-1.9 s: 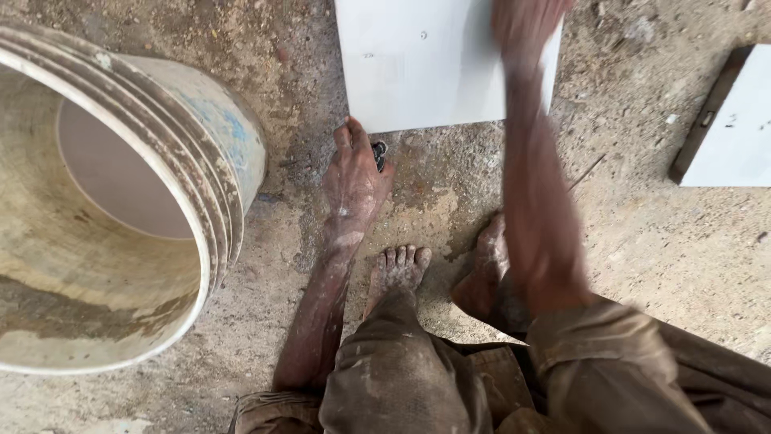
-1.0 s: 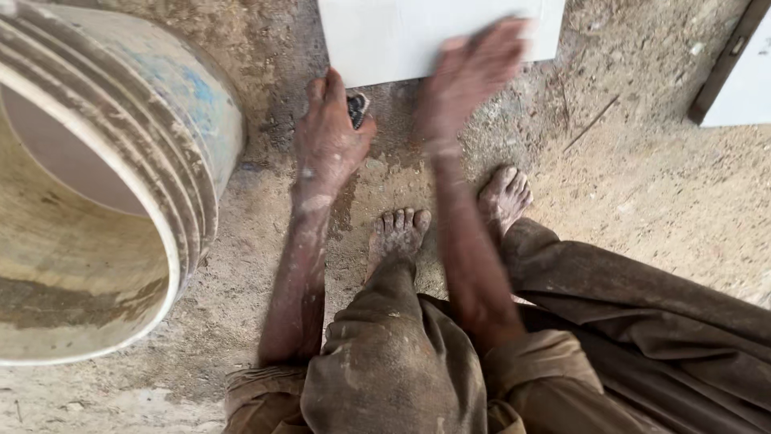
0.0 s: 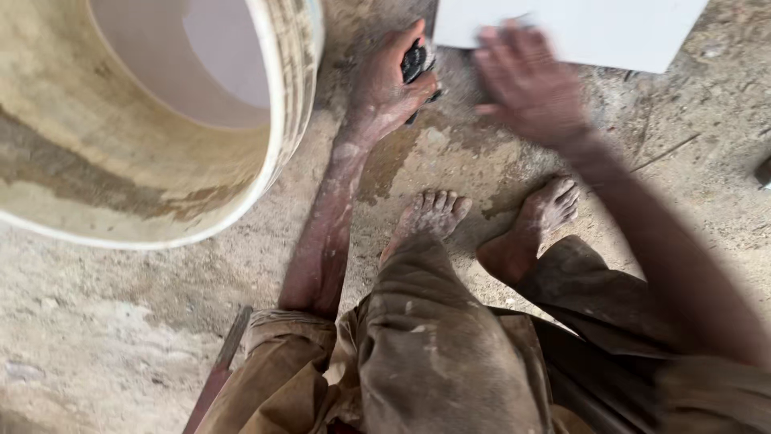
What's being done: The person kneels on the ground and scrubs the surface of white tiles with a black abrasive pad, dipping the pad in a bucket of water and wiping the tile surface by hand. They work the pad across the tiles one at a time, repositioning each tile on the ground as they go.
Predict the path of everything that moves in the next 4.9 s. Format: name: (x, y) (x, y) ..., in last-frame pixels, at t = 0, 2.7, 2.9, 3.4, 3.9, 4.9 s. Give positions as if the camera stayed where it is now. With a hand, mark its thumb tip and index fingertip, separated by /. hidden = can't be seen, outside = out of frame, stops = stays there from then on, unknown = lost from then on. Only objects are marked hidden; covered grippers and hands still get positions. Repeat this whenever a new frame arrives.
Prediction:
black and white striped rag: (417, 66) (430, 76) (422, 90) (432, 115) (425, 127) (446, 71)
left hand: (435, 81)/(418, 18) (448, 88)/(427, 29) (448, 98)/(412, 38) (453, 120)/(417, 64) (448, 130)/(418, 75) (457, 88)/(418, 19)
right hand: (472, 109)/(478, 41) outside outside outside (451, 30)/outside unknown

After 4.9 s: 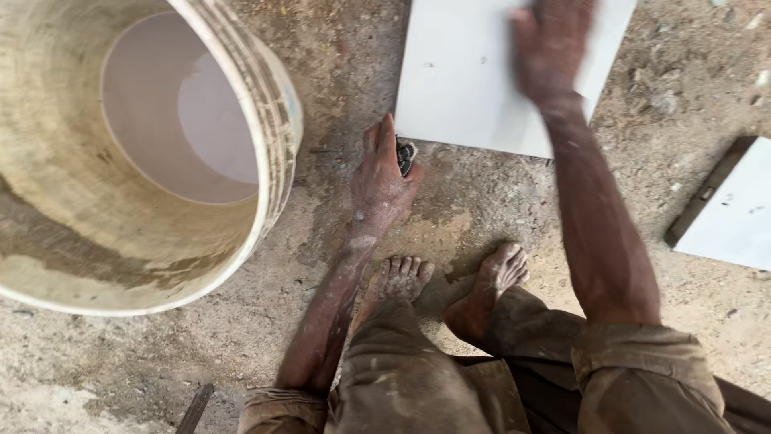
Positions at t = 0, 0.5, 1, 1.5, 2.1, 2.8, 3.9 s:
dark gray abrasive pad: hidden hidden hidden hidden hidden (542, 132) (481, 124)
black and white striped rag: (406, 157) (399, 163) (401, 159) (394, 162) (397, 162) (380, 148) (379, 157)
left hand: (416, 170)/(381, 117) (408, 175)/(380, 125) (405, 175)/(377, 125) (401, 173)/(376, 125) (399, 172)/(377, 125) (390, 161)/(379, 116) (396, 159)/(367, 111)

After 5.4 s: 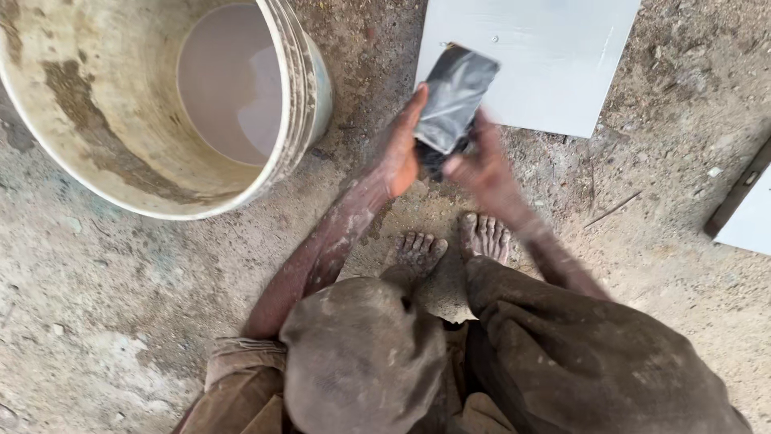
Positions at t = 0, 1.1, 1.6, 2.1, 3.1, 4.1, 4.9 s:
white square tile: (530, 60) (530, 60) (536, 58) (538, 6) (543, 83) (571, 23) (564, 75)
dark gray abrasive pad: (457, 94) (393, 62) (461, 39) (499, 28) hidden (505, 50) (441, 52)
black and white striped rag: (441, 157) (602, 122) outside (265, 86) (379, 43) hidden (549, 68)
left hand: (428, 98)/(447, 110) (363, 60)/(361, 60) (418, 38)/(475, 41) (454, 4)/(512, 15) (459, 26)/(503, 39) (477, 55)/(507, 55) (443, 57)/(438, 57)
right hand: (458, 146)/(484, 98) (603, 124)/(628, 108) outside (284, 109)/(277, 78) (377, 64)/(349, 3) outside (545, 84)/(552, 53)

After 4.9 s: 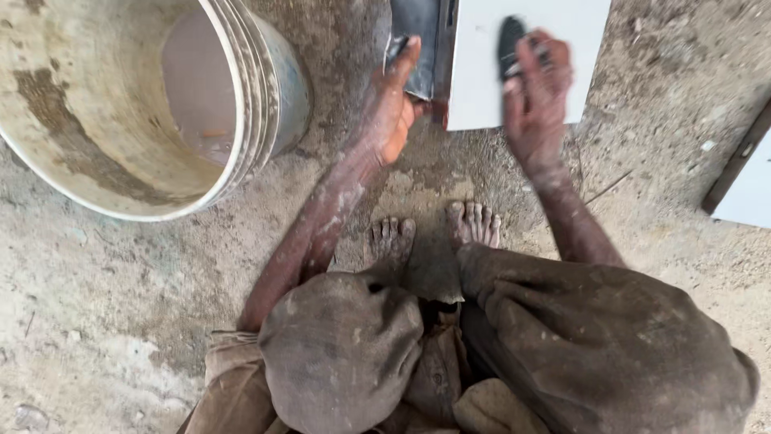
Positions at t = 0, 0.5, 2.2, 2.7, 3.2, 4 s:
white square tile: (524, 58) (534, 73) (481, 58) (487, 66) (500, 67) (535, 67)
dark gray abrasive pad: (413, 43) (409, 57) (388, 46) (390, 39) (398, 41) (435, 54)
black and white striped rag: (520, 51) (450, 68) hidden (574, 80) (566, 164) (237, 42)
left hand: (412, 48)/(414, 48) (406, 53)/(413, 47) (420, 75)/(386, 44) (420, 69)/(389, 34) (424, 75)/(399, 43) (433, 54)/(441, 44)
right hand: (518, 68)/(521, 35) (456, 100)/(455, 68) unknown

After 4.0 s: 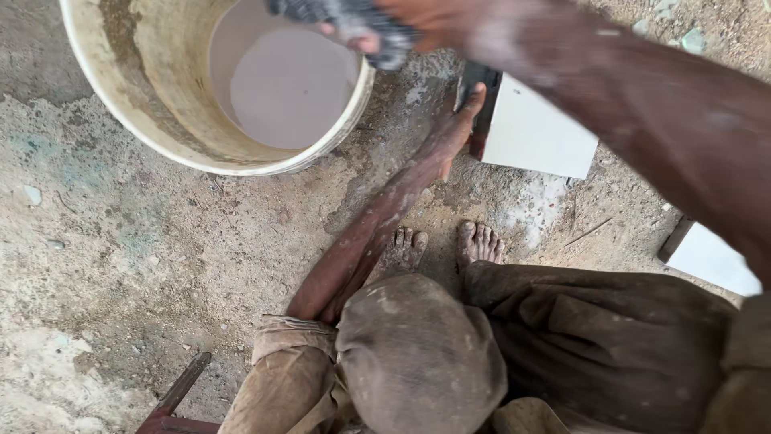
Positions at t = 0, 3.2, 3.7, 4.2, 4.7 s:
white square tile: (540, 121) (556, 110) (532, 150) (557, 120) (559, 86)
dark gray abrasive pad: (477, 87) (494, 79) (501, 73) (509, 66) (508, 69)
black and white striped rag: (349, 22) (428, 27) (508, 33) (304, 3) (393, 34)
left hand: (483, 85)/(478, 81) (496, 91)/(499, 94) (497, 89)/(500, 92) (512, 87)/(510, 68) (517, 85)/(520, 77)
right hand: outside/(330, 16) (562, 3)/outside outside outside (244, 67)/(226, 17)

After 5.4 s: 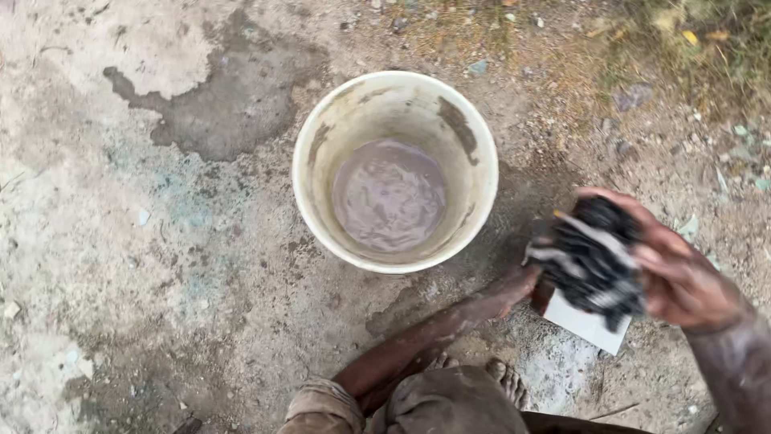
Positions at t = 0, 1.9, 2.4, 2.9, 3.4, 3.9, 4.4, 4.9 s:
white square tile: (584, 316) (550, 281) (568, 288) (556, 293) (548, 286) (559, 268) (573, 271) (595, 238)
dark gray abrasive pad: hidden (480, 235) (489, 235) (489, 243) (487, 230) (491, 237) (502, 234) (519, 186)
black and white striped rag: (593, 259) hidden (529, 289) (577, 298) (608, 319) (595, 236) (550, 383) (576, 313)
left hand: (543, 251)/(547, 248) (499, 260)/(442, 246) (495, 257)/(485, 262) (506, 259)/(478, 246) (501, 254)/(476, 250) (512, 269)/(472, 244) (520, 271)/(500, 249) (539, 215)/(518, 208)

